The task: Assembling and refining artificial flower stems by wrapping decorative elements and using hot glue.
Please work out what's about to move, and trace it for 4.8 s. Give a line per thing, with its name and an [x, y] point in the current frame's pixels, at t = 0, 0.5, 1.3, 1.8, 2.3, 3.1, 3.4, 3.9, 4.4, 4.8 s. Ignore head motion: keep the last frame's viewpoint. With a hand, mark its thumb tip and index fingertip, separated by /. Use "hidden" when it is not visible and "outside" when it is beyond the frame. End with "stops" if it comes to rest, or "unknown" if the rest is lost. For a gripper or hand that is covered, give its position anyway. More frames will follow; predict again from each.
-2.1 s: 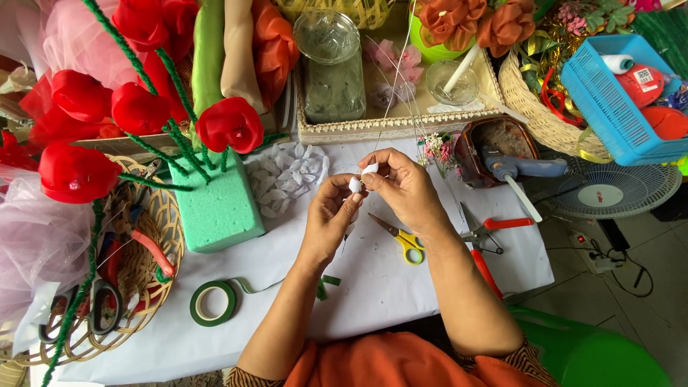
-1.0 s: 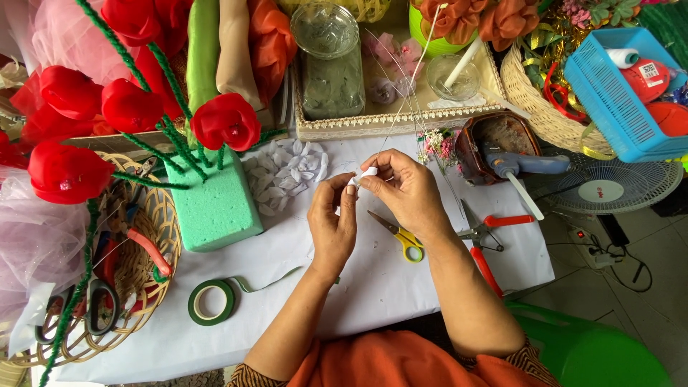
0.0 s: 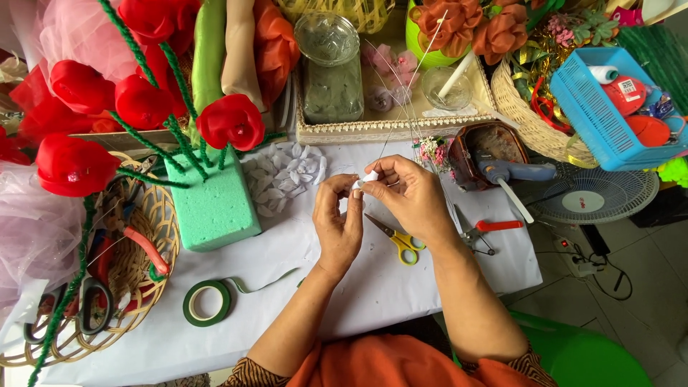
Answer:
wire stem with white fabric buds: [359, 186] [359, 187] [360, 187] [363, 191] [362, 194] [359, 195] [356, 201] [356, 204] [350, 212] [344, 212]
left hand: [355, 188]/[356, 184] [354, 190]/[355, 186] [356, 190]/[357, 185] [348, 188]/[357, 175] [340, 195]/[351, 182] [340, 206]/[355, 201] [362, 221]/[358, 213] [342, 216]/[345, 216] [340, 217]/[341, 215] [329, 213]/[335, 206]
right hand: [365, 181]/[369, 173] [371, 182]/[369, 171] [369, 182]/[366, 173] [372, 170]/[372, 166] [373, 161]/[373, 160] [370, 160]/[370, 159] [368, 163]/[369, 163] [372, 167]/[373, 167] [369, 172]/[370, 172] [362, 174]/[365, 176]

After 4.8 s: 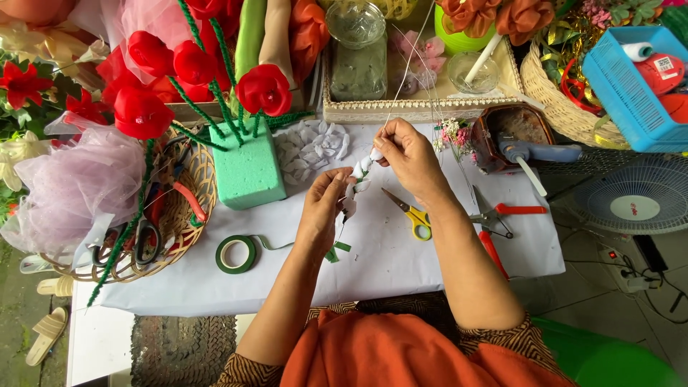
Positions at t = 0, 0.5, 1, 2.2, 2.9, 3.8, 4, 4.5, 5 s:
left hand: [343, 174]/[351, 170] [353, 164]/[360, 165] [366, 172]/[367, 168] [371, 162]/[365, 149] [361, 153]/[358, 138] [357, 179]/[355, 166] [359, 178]/[354, 164] [348, 171]/[359, 169] [361, 179]/[364, 178]

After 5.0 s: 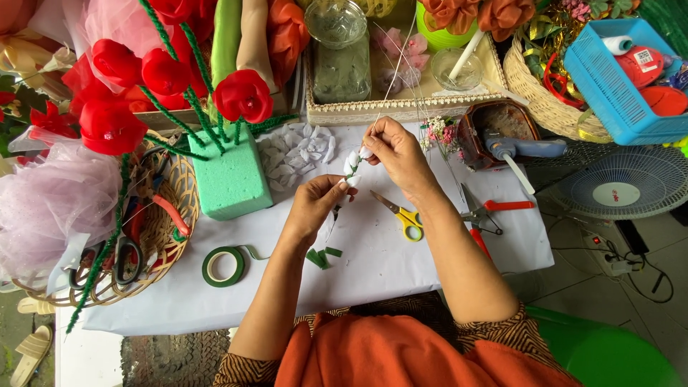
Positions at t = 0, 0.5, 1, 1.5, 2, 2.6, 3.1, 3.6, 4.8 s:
wire stem with white fabric buds: [351, 170] [356, 168] [357, 167] [357, 165] [357, 161] [357, 160] [356, 158] [354, 157] [363, 150]
left hand: [349, 184]/[352, 183] [340, 174]/[351, 175] [353, 193]/[353, 193] [356, 165]/[355, 151] [364, 165]/[358, 159] [360, 156]/[360, 157] [359, 162]/[353, 160] [357, 159]/[351, 160] [365, 148]/[361, 133]
right hand: [366, 137]/[367, 139] [374, 133]/[374, 133] [375, 132]/[377, 132] [371, 136]/[373, 136] [367, 138]/[370, 138] [371, 136]/[373, 138] [368, 134]/[371, 136] [364, 139]/[370, 128] [390, 191]/[387, 203]

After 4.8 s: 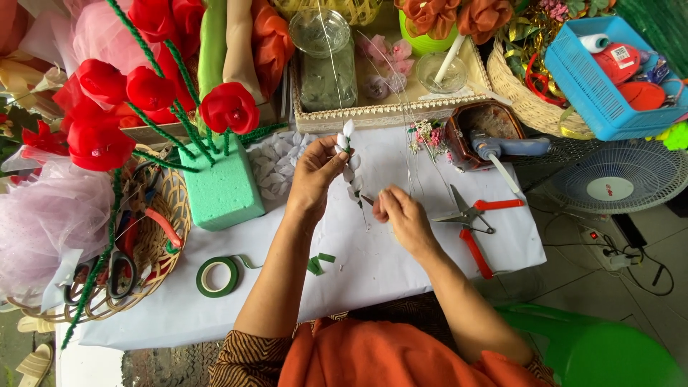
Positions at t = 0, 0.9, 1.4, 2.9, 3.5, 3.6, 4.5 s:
wire stem with white fabric buds: [348, 156] [345, 159] [340, 162] [337, 165] [342, 166] stops
left hand: [350, 154]/[346, 139] [337, 150]/[343, 143] [345, 166]/[343, 154] [344, 170]/[339, 158] [347, 168]/[343, 160] [348, 166]/[344, 160] [350, 170]/[332, 150]
right hand: [378, 195]/[375, 207] [361, 217]/[365, 217] [365, 194]/[373, 189] [338, 144]/[339, 142] [346, 138]/[348, 140] [345, 139]/[347, 140] [339, 143]/[340, 147]

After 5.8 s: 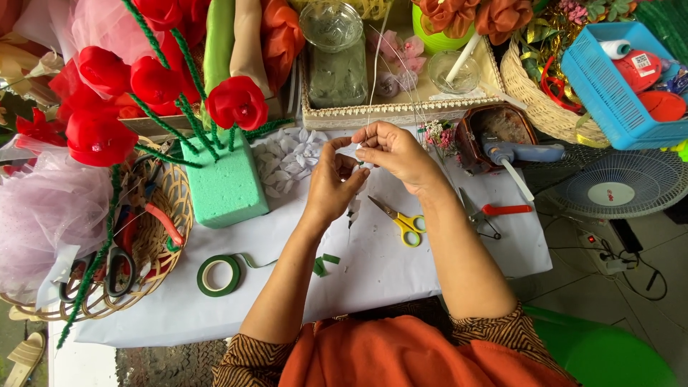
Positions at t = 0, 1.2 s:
wire stem with white fabric buds: [357, 164] [350, 149]
left hand: [366, 173]/[351, 144] [353, 138]/[342, 131]
right hand: [355, 153]/[355, 136] [358, 215]/[355, 221]

